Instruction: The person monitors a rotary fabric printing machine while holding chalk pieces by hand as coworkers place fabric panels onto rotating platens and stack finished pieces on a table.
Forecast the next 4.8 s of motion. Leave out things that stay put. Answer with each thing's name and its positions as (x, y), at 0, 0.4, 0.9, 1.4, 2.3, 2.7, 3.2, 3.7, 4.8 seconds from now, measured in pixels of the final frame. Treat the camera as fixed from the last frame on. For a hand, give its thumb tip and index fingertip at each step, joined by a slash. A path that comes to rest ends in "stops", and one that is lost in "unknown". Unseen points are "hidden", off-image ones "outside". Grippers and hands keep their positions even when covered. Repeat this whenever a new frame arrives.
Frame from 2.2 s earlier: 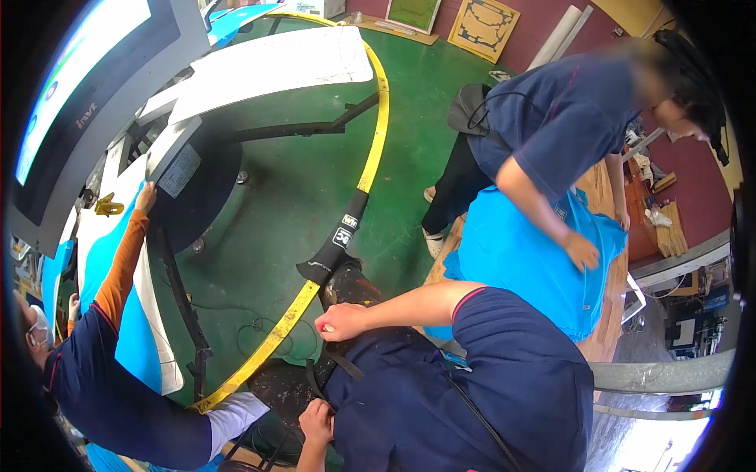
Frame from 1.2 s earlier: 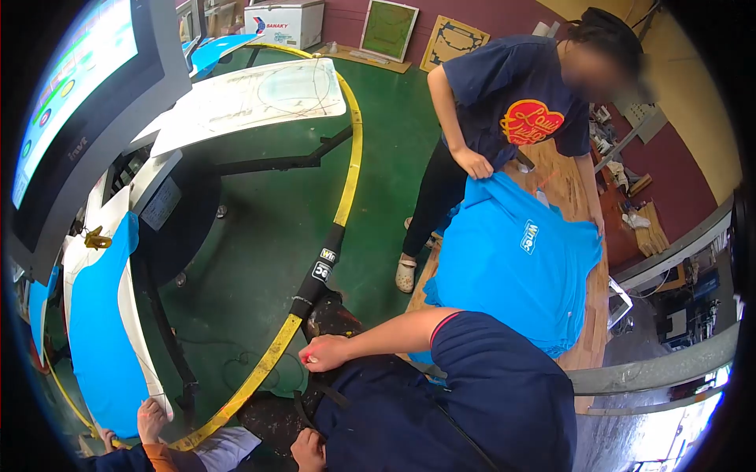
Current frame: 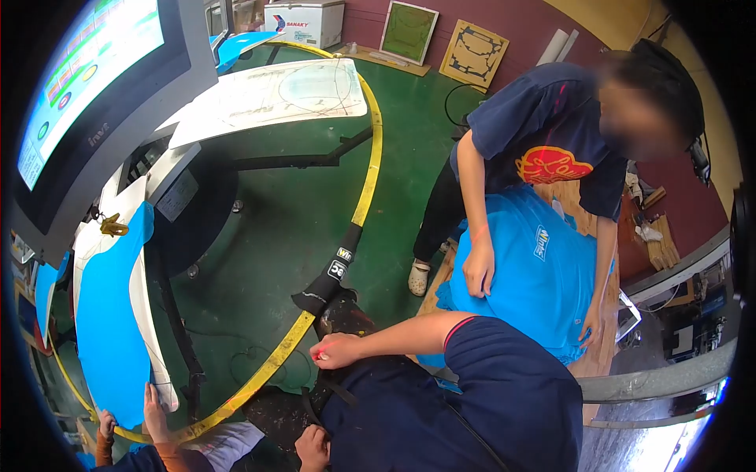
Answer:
left hand: (330, 439)/(324, 436) (329, 440)/(323, 437) (328, 439)/(323, 437) (330, 441)/(325, 428) (324, 438)/(322, 433) (311, 422)/(311, 423) (441, 422)/(454, 410) (367, 436)/(370, 430) (412, 419)/(401, 385)

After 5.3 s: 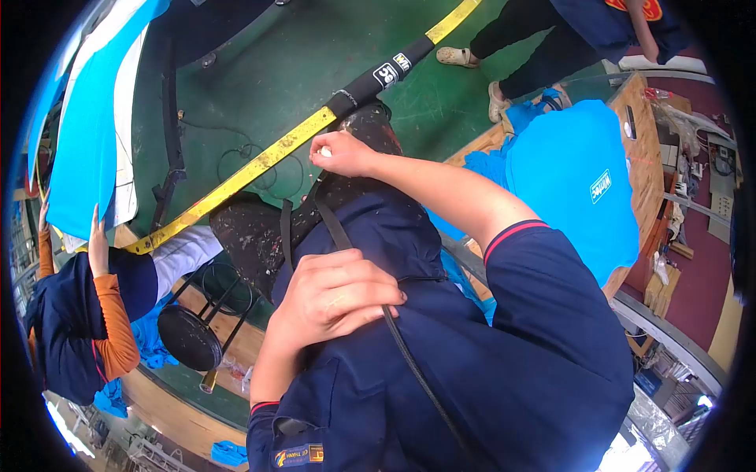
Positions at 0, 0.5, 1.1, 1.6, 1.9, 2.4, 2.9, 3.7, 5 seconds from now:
small white chalk piece: (325, 151) (324, 156) (324, 156) (324, 154) (324, 157) (313, 145) (308, 150) hidden (309, 148)
left hand: (390, 313)/(395, 295) (478, 315)/(489, 299) (500, 360)/(514, 351) (301, 199)/(299, 194) (237, 206)/(238, 203) (227, 208)/(220, 203) (229, 205)/(225, 203) (236, 207)/(234, 207) (245, 195)/(246, 193)
right hand: (313, 161)/(316, 158) (310, 166)/(313, 160) (311, 164)/(314, 161) (311, 163)/(314, 160) (310, 167)/(314, 164) (300, 150)/(305, 133) (301, 150)/(301, 138) (300, 158)/(304, 155) (298, 155)/(304, 150)

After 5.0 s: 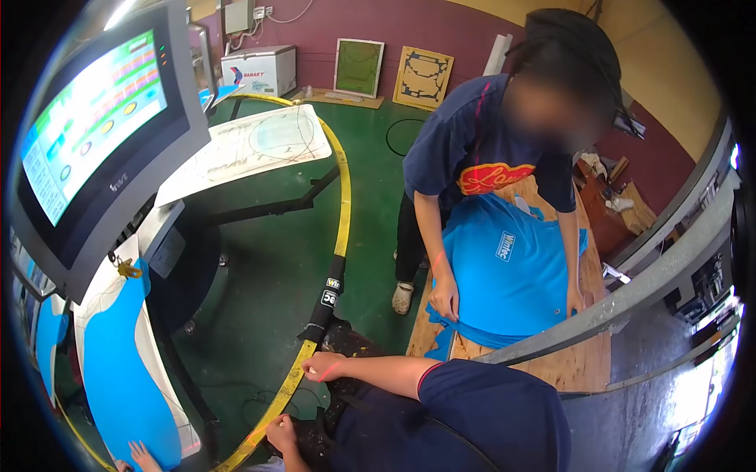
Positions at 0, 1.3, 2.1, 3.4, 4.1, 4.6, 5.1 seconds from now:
left hand: (285, 417)/(284, 416) (281, 422)/(274, 423) (281, 422)/(275, 423) outside unknown

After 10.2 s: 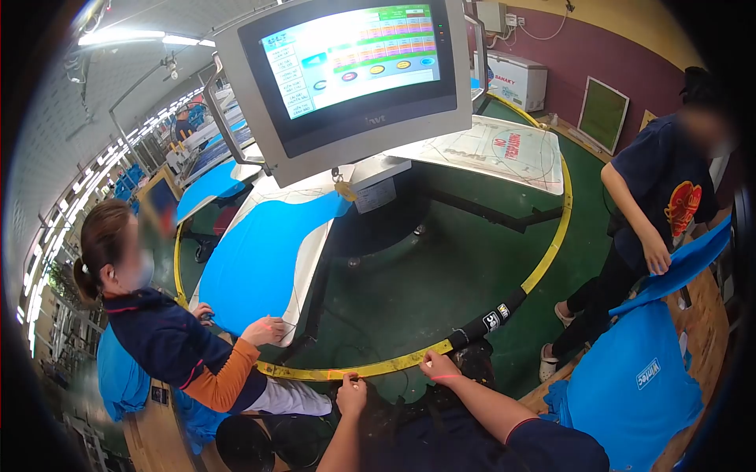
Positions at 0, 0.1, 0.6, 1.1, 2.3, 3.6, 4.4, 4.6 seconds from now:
left hand: (361, 381)/(354, 375) (362, 381)/(355, 375) (361, 381)/(354, 375) (367, 381)/(362, 376) (371, 401)/(364, 396) stops
right hand: (420, 364)/(426, 361) (420, 364)/(427, 361) (420, 364)/(426, 362) (416, 366)/(422, 364) outside (532, 276)/(518, 228) (542, 278)/(546, 270) (547, 287)/(548, 280)

